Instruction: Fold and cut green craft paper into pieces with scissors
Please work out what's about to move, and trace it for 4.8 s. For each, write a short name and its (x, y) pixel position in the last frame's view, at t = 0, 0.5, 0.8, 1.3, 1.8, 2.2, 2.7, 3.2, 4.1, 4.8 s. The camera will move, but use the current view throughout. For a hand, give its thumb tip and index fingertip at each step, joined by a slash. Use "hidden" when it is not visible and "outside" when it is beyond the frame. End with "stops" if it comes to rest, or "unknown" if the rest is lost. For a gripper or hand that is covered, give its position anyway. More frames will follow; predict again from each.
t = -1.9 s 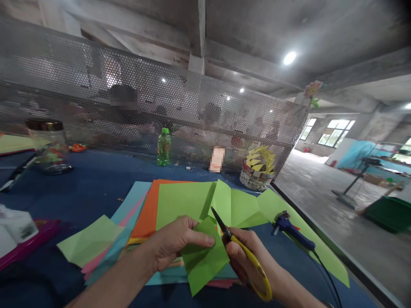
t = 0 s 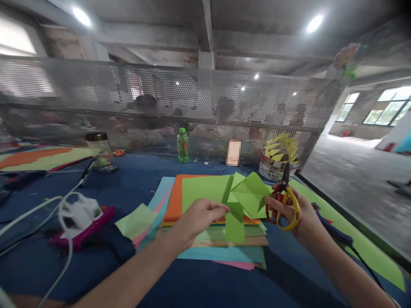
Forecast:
scissors with red and yellow handles: (284, 195) (275, 200) (274, 202) (270, 202) (272, 201) (280, 197) (272, 204) (266, 206) (256, 208) (250, 215)
small green paper square: (252, 193) (244, 202) (243, 203) (240, 206) (241, 206) (247, 199) (208, 195) (181, 175) (166, 185) hidden
narrow green paper strip: (234, 222) (135, 197) (144, 194) (138, 196) (130, 199) stops
pale green paper square: (136, 222) (136, 222) (136, 222) (146, 215) (173, 194) (162, 206) stops
large creased green paper sheet: (247, 188) (247, 188) (247, 188) (247, 188) (247, 188) (247, 188) (247, 188) (247, 188) (243, 196) (236, 199)
left hand: (228, 212)/(229, 213) (130, 189)/(138, 187) (139, 195)/(146, 189) (143, 199)/(147, 202) (163, 182)/(165, 185) (218, 192)/(216, 186) (210, 194)/(207, 196) (177, 176)/(175, 176) (152, 186)/(152, 166) (162, 191)/(168, 185)
right hand: (267, 198)/(275, 191) (259, 203)/(267, 195) (258, 206)/(265, 196) (256, 207)/(263, 199) (256, 206)/(264, 198) (262, 201)/(270, 193) (258, 203)/(262, 199) (276, 216)/(265, 204) (267, 213)/(257, 206) (263, 221)/(250, 213)

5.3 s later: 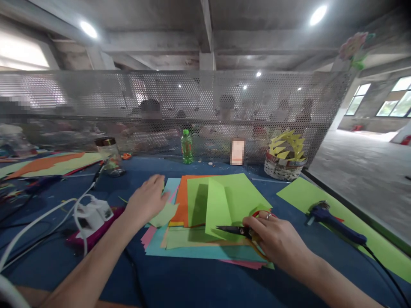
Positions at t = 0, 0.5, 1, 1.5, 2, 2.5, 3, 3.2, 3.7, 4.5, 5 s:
scissors with red and yellow handles: (247, 232) (244, 242) (244, 245) (252, 222) (259, 217) (247, 233) (239, 240) (234, 245) (237, 263) (235, 266) (235, 266)
pale green paper square: (164, 215) (174, 197) (219, 218) (216, 222) (220, 226) (214, 225) (212, 220) (212, 219) (210, 220) stops
left hand: (167, 193)/(163, 179) (170, 199)/(176, 193) (215, 224)/(223, 227) (200, 232)/(214, 232) (213, 239)/(219, 245) (209, 246)/(221, 238) (216, 248)/(223, 249) (207, 232)/(218, 243) (209, 229)/(215, 212) (209, 227)/(207, 222) (200, 241)/(216, 230)
right hand: (260, 230)/(247, 228) (253, 239)/(245, 241) (257, 246)/(245, 242) (248, 228)/(249, 221) (251, 220)/(253, 215) (245, 245)/(244, 229) (238, 248)/(234, 235) (232, 251)/(231, 241) (242, 253)/(235, 257) (235, 257)/(233, 259) (234, 258)/(234, 259)

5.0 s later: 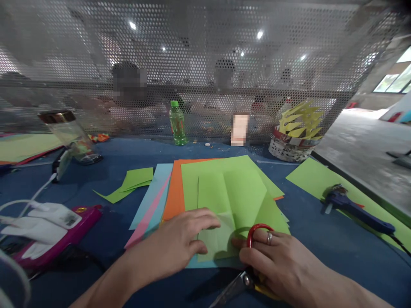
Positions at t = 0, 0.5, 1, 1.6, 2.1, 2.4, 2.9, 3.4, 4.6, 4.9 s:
left hand: (203, 247)/(223, 232) (201, 246)/(225, 219) (201, 244)/(221, 207) (200, 243)/(220, 208) (199, 242)/(221, 212) (201, 242)/(225, 233) (205, 245)/(235, 238) (204, 247)/(236, 235) (206, 232)/(228, 223) (202, 236)/(220, 200)
right hand: (248, 266)/(247, 266) (247, 268)/(248, 267) (248, 267)/(246, 266) (247, 267)/(244, 263) (247, 265)/(245, 264) (248, 265)/(244, 263) (248, 264)/(245, 264) (251, 262)/(246, 263) (252, 265)/(244, 264) (256, 262)/(243, 263)

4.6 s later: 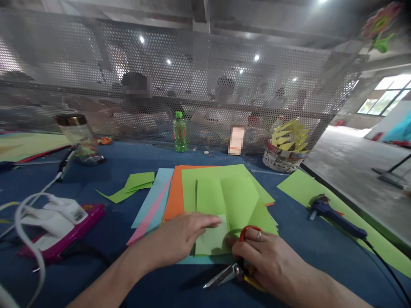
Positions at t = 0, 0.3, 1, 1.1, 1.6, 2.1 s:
scissors with red and yellow handles: (240, 268) (240, 268) (289, 235) (292, 238) (297, 247) (297, 247)
left hand: (204, 230)/(224, 222) (200, 234)/(217, 202) (202, 235)/(222, 232) stops
right hand: (244, 261)/(237, 260) (248, 259)/(236, 259) (294, 231)/(291, 227) (292, 231)/(294, 235) (222, 248)/(216, 241) (218, 252)/(216, 252)

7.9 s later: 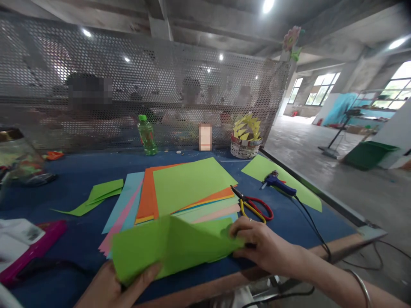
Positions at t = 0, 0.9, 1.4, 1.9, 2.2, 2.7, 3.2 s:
large creased green paper sheet: (175, 246) (188, 235) (188, 239) (188, 237) (190, 234) stops
right hand: (235, 251)/(236, 256) (231, 236)/(247, 248) (232, 252)/(245, 253) (232, 250)/(244, 253) stops

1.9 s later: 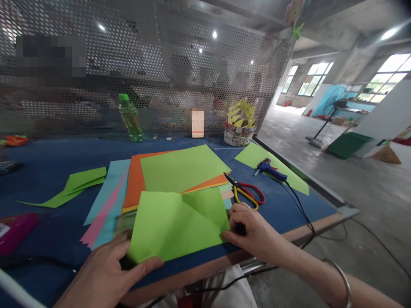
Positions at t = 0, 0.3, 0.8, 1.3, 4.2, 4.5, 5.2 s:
left hand: (158, 253)/(151, 243) (161, 245)/(151, 245) stops
right hand: (225, 234)/(237, 236) (227, 232)/(239, 235) (226, 231)/(238, 235) (226, 231)/(239, 236) (245, 245)/(226, 238) (253, 244)/(231, 239) (253, 245)/(234, 239)

